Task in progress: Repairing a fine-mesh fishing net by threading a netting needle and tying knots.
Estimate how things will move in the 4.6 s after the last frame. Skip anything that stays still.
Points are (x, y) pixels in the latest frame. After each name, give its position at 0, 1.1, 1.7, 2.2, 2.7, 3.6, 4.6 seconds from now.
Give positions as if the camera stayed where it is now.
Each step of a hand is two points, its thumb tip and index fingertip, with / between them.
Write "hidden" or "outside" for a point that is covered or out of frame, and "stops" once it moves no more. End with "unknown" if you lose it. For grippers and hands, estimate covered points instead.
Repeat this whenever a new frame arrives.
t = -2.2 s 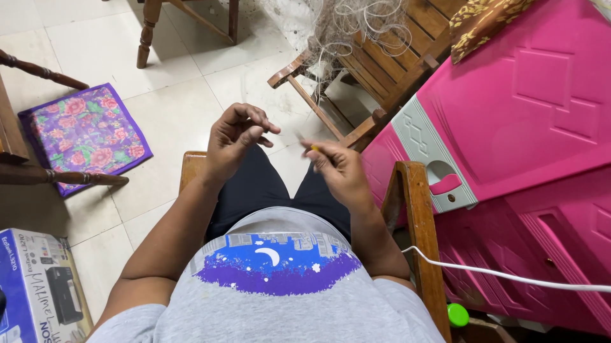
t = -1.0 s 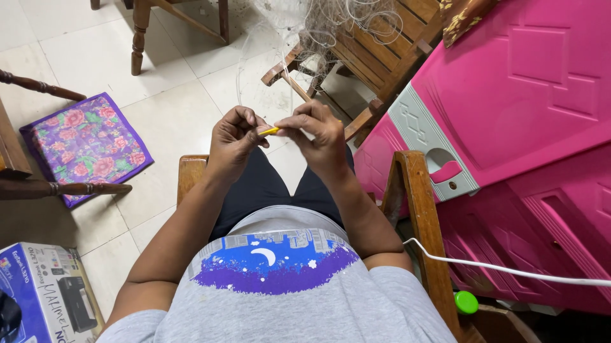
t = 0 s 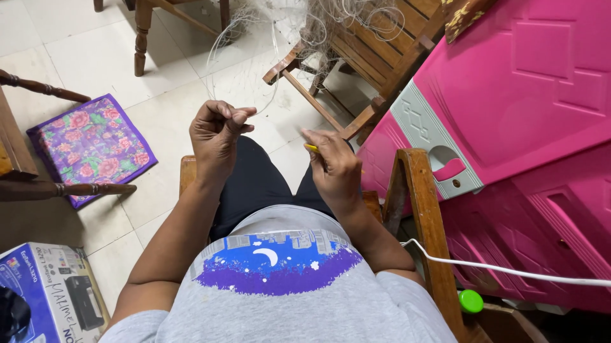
yellow netting needle: (314, 149) (298, 164) (317, 98) (290, 113) (252, 215) (320, 160) (284, 182)
fine-mesh fishing net with white line: (327, 21) (333, 14) (333, 20) (329, 19) (333, 22) (336, 23) (338, 25)
left hand: (243, 113)/(229, 117) (256, 111)/(248, 115) (244, 106)/(246, 109) (256, 109)/(261, 110) (256, 107)/(260, 107) (253, 113)/(259, 112) (258, 134)/(243, 129)
right hand: (305, 144)/(302, 129) (293, 163)/(275, 130) (296, 96)/(290, 103) (267, 115)/(265, 113) (248, 227)/(237, 229) (301, 154)/(296, 146) (280, 187)/(259, 173)

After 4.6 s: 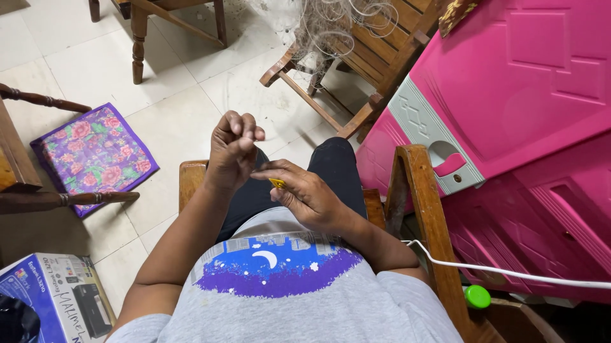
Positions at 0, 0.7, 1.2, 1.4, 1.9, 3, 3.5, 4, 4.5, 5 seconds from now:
yellow netting needle: (278, 183) (297, 168) (286, 128) (284, 127) (282, 131) (327, 190) (352, 153) (319, 158) (311, 136) (305, 141)
left hand: (252, 136)/(237, 132) (274, 144)/(261, 138) (266, 134)/(254, 131) (264, 135)/(251, 130) (262, 136)/(256, 127) (247, 121)/(237, 121) (240, 119)/(229, 124) (236, 119)/(223, 124) (242, 121)/(231, 125) (241, 116)/(231, 112)
right hand: (274, 188)/(253, 175) (287, 174)/(272, 167) (284, 132)/(285, 121) (280, 129)/(279, 125) (284, 127)/(280, 125) (334, 216)/(336, 208) (375, 137)/(366, 135) (296, 158)/(294, 149) (289, 120)/(288, 120) (280, 127)/(281, 127)

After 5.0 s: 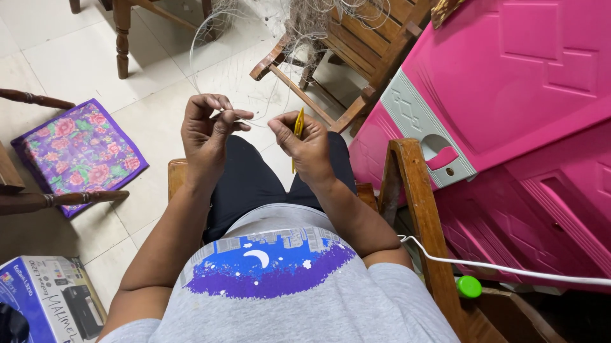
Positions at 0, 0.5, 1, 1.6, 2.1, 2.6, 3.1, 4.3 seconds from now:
yellow netting needle: (297, 136) (295, 141) (294, 143) (296, 155) (270, 184) (288, 140) (283, 126) (254, 190)
fine-mesh fishing net with white line: (311, 17) (311, 12) (314, 11) (312, 10) (315, 10) (313, 10) (314, 9) outside
left hand: (230, 111)/(219, 108) (249, 127)/(225, 105) (245, 118)/(246, 103) (250, 123)/(242, 116) (253, 116)/(243, 105) (257, 116)/(245, 111) (264, 125)/(253, 118) (228, 128)/(191, 113)
right hand: (271, 122)/(271, 122) (272, 124)/(272, 126) (269, 130)/(270, 130) (274, 151)/(275, 131) (258, 185)/(247, 168) (293, 144)/(296, 114) (290, 124)/(269, 109) (248, 178)/(242, 180)

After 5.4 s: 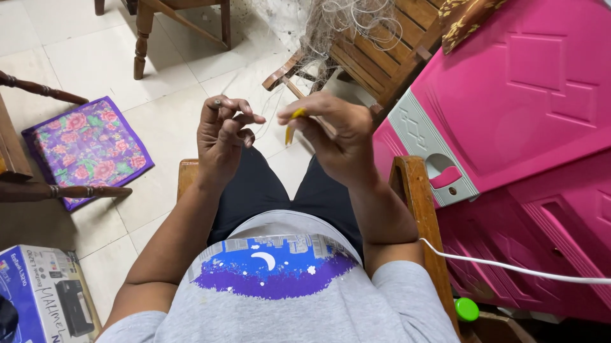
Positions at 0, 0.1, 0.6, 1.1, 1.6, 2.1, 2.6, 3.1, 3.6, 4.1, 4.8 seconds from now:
yellow netting needle: (292, 124) (281, 136) (277, 150) (245, 207) (229, 215) (271, 163) (282, 95) (221, 125) (296, 51) (302, 74) (316, 67)
fine-mesh fishing net with white line: (332, 27) (330, 26) (340, 18) (333, 4) (338, 3) (340, 11) (328, 22) (323, 31) (318, 20) (322, 21) (325, 21)
left hand: (234, 121)/(230, 105) (254, 143)/(228, 97) (261, 120)/(233, 108) (245, 134)/(210, 118) (250, 138)/(215, 120) (253, 131)/(233, 121) (263, 132)/(238, 113) (275, 123)/(258, 110) (250, 115)/(240, 114) (244, 117)/(242, 111) (265, 128)/(240, 118)
right hand: (289, 117)/(283, 117) (272, 126)/(266, 124) (273, 141)/(261, 143) (238, 208)/(228, 210) (223, 215)/(213, 216) (264, 163)/(252, 163) (277, 99)/(266, 84) (230, 122)/(210, 118) (277, 71)/(273, 78) (285, 84)/(279, 95) (296, 72)/(284, 83)

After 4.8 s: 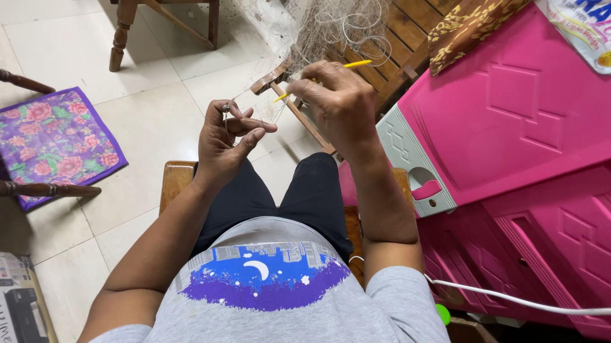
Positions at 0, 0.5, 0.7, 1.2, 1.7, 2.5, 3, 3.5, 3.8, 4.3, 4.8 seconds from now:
yellow netting needle: (321, 75) (301, 89) (300, 89) (288, 110) (212, 178) (281, 165) (295, 138) (337, 138) (322, 132) (368, 150) (345, 166)
fine-mesh fishing net with white line: (330, 31) (331, 34) (330, 32) (329, 34) (334, 45) (333, 46) (335, 45) (353, 24) (359, 12) (364, 36) (352, 45)
left hand: (263, 132)/(238, 120) (264, 135)/(242, 121) (262, 136)/(246, 123) (252, 135)/(243, 125) (252, 139)/(242, 124) (250, 141)/(238, 122) (257, 126)/(254, 117) (256, 117)/(257, 107) (277, 114)/(276, 108) (309, 60)/(317, 72) (293, 100)/(299, 92)
right hand: (301, 79)/(288, 89) (283, 91)/(275, 108) (281, 94)/(276, 110) (261, 125)/(260, 126) (187, 212)/(182, 207) (289, 173)/(280, 163) (298, 141)/(294, 135) (359, 118)/(355, 110) (333, 95)/(309, 76) (375, 120)/(372, 118) (355, 139)/(352, 137)

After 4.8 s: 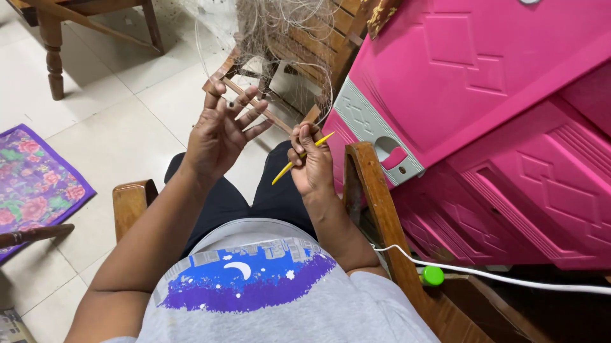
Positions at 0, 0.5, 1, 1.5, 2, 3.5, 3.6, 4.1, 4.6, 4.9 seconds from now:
yellow netting needle: (301, 156) (291, 158) (281, 163) (260, 182) (248, 189) (275, 184) (274, 181) (256, 153) (248, 154) (250, 154)
fine-mesh fishing net with white line: (272, 29) (270, 35) (266, 29) (259, 35) (261, 41) (255, 60) stops
left hand: (221, 101)/(225, 91) (237, 124)/(217, 102) (228, 128)/(207, 116) (219, 134)/(206, 124) (207, 138)/(208, 130) (232, 152)/(218, 135) stops
right hand: (305, 127)/(302, 125) (296, 128)/(293, 126) (282, 133)/(283, 127) (242, 167)/(230, 151) (226, 181)/(216, 152) (272, 174)/(265, 152) (269, 171)/(260, 147) (259, 151)/(250, 140) (246, 150)/(245, 149) (249, 152)/(251, 150)

